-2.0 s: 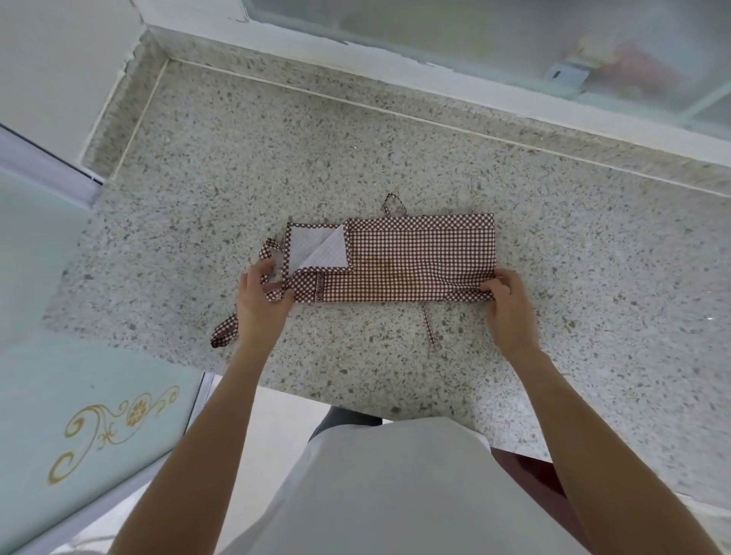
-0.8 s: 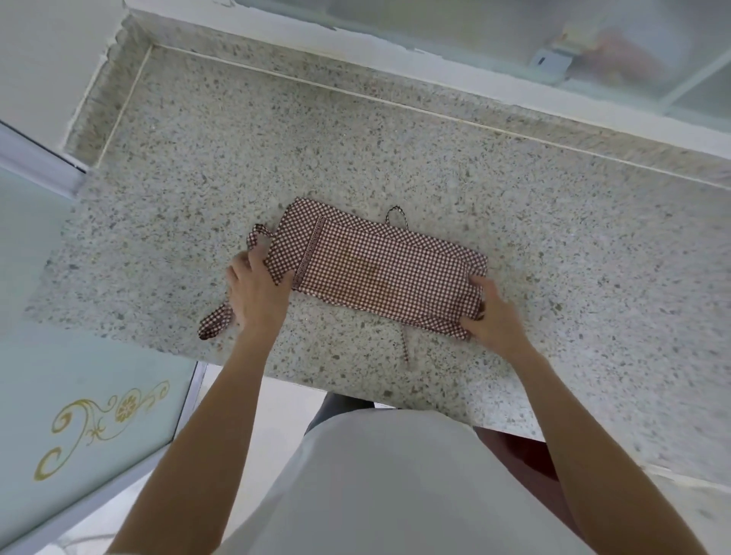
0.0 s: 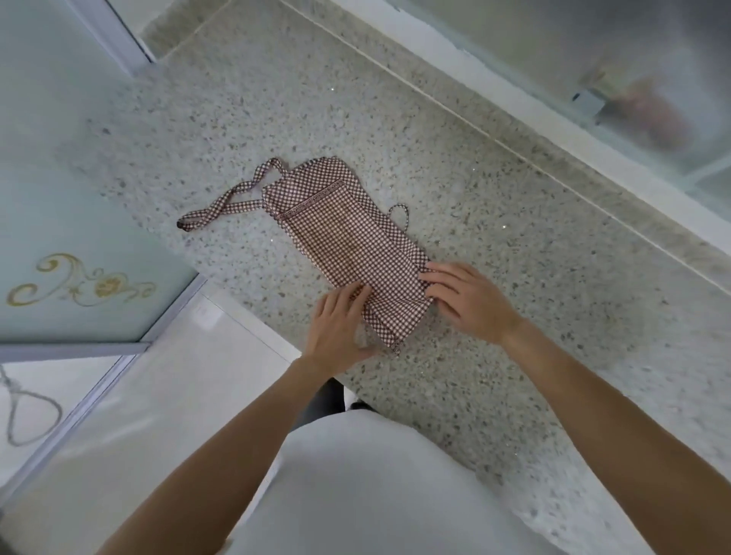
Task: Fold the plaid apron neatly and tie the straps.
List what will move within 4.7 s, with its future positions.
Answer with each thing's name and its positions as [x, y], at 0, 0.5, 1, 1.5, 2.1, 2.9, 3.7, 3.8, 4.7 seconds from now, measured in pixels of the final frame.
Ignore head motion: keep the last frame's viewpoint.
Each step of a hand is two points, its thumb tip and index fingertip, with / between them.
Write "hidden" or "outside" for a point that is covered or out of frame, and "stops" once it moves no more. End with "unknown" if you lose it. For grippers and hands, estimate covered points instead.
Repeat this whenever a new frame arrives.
brown and white plaid apron: [352, 246] [329, 214] [313, 209] [313, 209] [292, 201] [293, 205] [318, 228] [317, 227] [312, 221]
left hand: [383, 347]/[368, 285] [315, 254]/[297, 238] [296, 218]/[288, 201] [295, 230]/[286, 198] [274, 218]/[271, 233] [275, 230]/[272, 209] [249, 264]/[253, 260] [217, 250]/[225, 240] [269, 159]/[271, 152]
right hand: [434, 299]/[425, 289] [318, 158]/[320, 158] [302, 161]/[310, 157] [364, 239]/[347, 220] [304, 168]/[311, 171] [304, 182]/[307, 180] [339, 280]/[339, 249] [340, 279]/[338, 250] [327, 270]/[328, 248]

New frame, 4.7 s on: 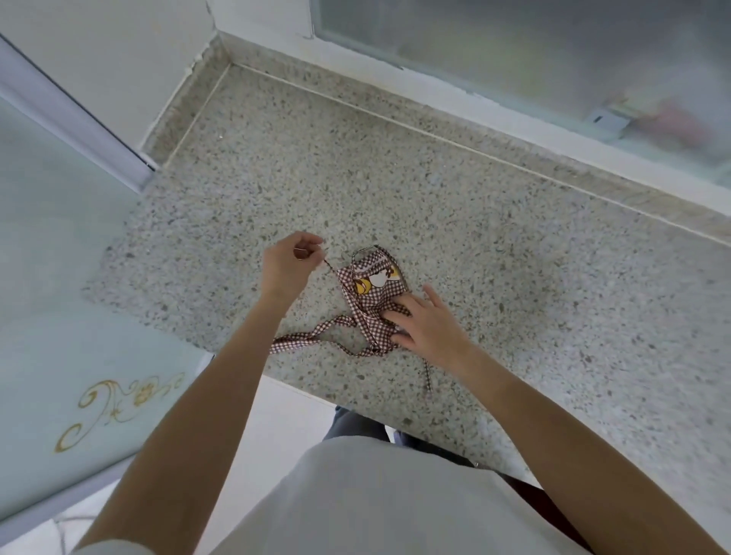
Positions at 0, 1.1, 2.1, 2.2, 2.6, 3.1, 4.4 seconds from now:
left hand: [319, 251]/[319, 242] [310, 206]/[313, 206] [382, 370]/[371, 322] [376, 362]/[366, 328] [356, 300]/[342, 306] [354, 325]/[342, 315] [363, 297]/[352, 283]
right hand: [396, 339]/[390, 316] [380, 335]/[366, 301] [412, 332]/[402, 320] [407, 329]/[398, 321] [377, 292]/[377, 277] [398, 329]/[382, 292] [371, 286]/[374, 270]

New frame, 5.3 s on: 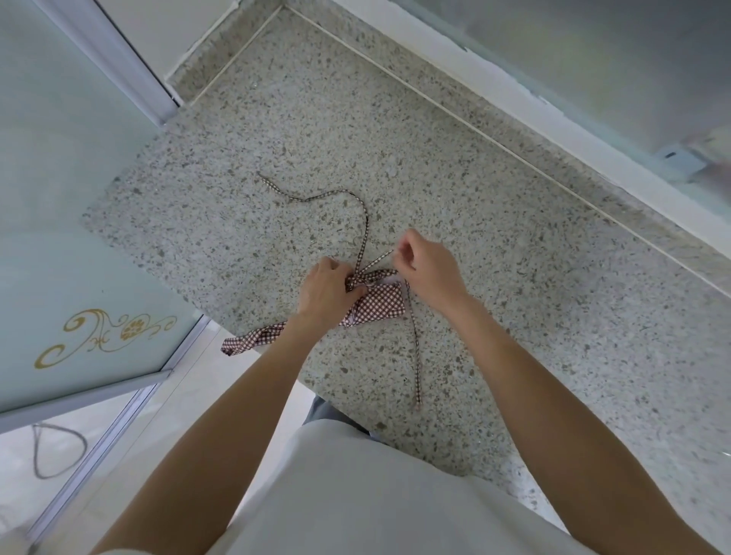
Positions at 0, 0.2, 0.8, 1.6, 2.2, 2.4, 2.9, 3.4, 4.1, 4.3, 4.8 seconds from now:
brown and white plaid apron: [376, 299] [370, 283] [373, 327] [376, 327] [379, 324] [381, 324] [376, 323] [350, 279] [383, 310] [381, 317] [368, 319]
left hand: [364, 282]/[351, 270] [357, 269]/[350, 270] [368, 316]/[364, 294] [371, 315]/[370, 276] [373, 311]/[384, 285] [375, 310]/[387, 280] [371, 314]/[383, 293] [339, 270]/[334, 252] [377, 302]/[368, 285] [378, 300]/[369, 286] [363, 281]/[367, 283]
right hand: [394, 251]/[398, 256] [390, 307]/[390, 308] [391, 282]/[389, 279] [400, 270]/[392, 268] [408, 282]/[406, 265] [393, 279]/[393, 276] [389, 278]/[381, 269] [413, 311]/[414, 316] [396, 249]/[406, 232] [382, 287]/[392, 282] [379, 276]/[380, 277]

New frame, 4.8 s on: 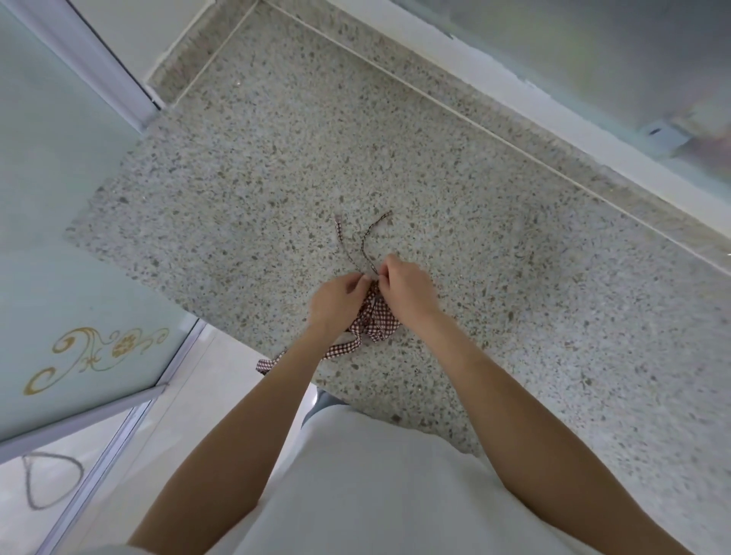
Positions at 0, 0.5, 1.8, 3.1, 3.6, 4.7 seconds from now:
left hand: [367, 275]/[370, 278] [373, 275]/[360, 264] [368, 294]/[375, 289] [367, 293]/[364, 290] [348, 270]/[357, 277] [340, 288]/[337, 297]
right hand: [382, 270]/[383, 270] [384, 277]/[384, 279] [378, 282]/[381, 270] [379, 300]/[376, 295] [369, 295]/[367, 289] [373, 268]/[367, 272]

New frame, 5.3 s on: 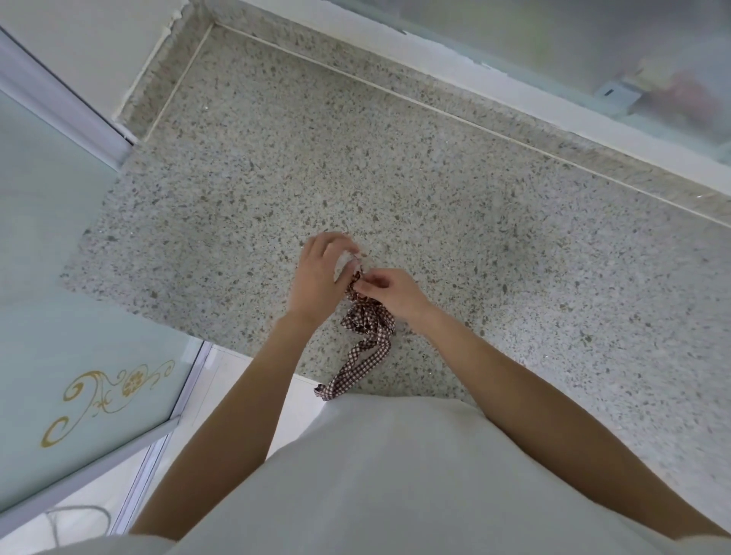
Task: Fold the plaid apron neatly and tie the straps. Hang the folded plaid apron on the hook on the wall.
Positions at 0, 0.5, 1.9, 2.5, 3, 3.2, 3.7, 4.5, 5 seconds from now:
brown and white plaid apron: [369, 312] [368, 317] [369, 318] [360, 305] [366, 298] [365, 299] [395, 325] outside outside
left hand: [353, 262]/[353, 254] [359, 297]/[354, 288] [357, 298]/[359, 297] [348, 305]/[347, 300] [344, 286]/[345, 280] [336, 312]/[321, 302] [366, 343]/[369, 342] outside outside
right hand: [351, 283]/[357, 294] [357, 295]/[357, 289] [357, 299]/[361, 294] [373, 301]/[378, 297] [382, 286]/[396, 294] [393, 305]/[392, 298] [413, 338]/[420, 328] outside outside

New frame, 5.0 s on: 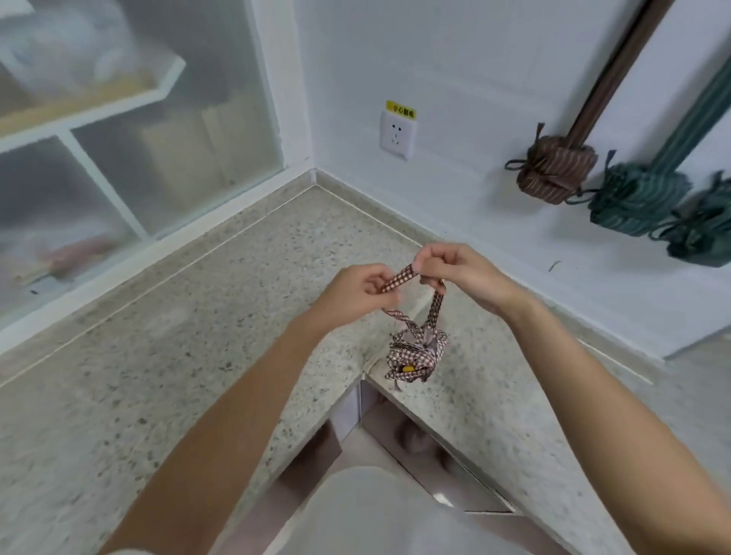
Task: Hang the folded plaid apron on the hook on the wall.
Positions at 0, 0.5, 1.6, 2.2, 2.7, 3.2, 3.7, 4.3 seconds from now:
brown and white plaid apron: [416, 352] [453, 319] [498, 90] [488, 123] [479, 135] stops
left hand: [401, 298]/[401, 291] [441, 205]/[453, 174] outside outside [469, 143]/[468, 115] [475, 143]/[473, 129] [474, 140]/[471, 137] [467, 144]/[477, 122]
right hand: [412, 268]/[415, 272] [450, 235]/[456, 222] outside outside [483, 145]/[492, 131] [485, 149]/[497, 141] [511, 138]/[511, 143] [494, 144]/[508, 128]

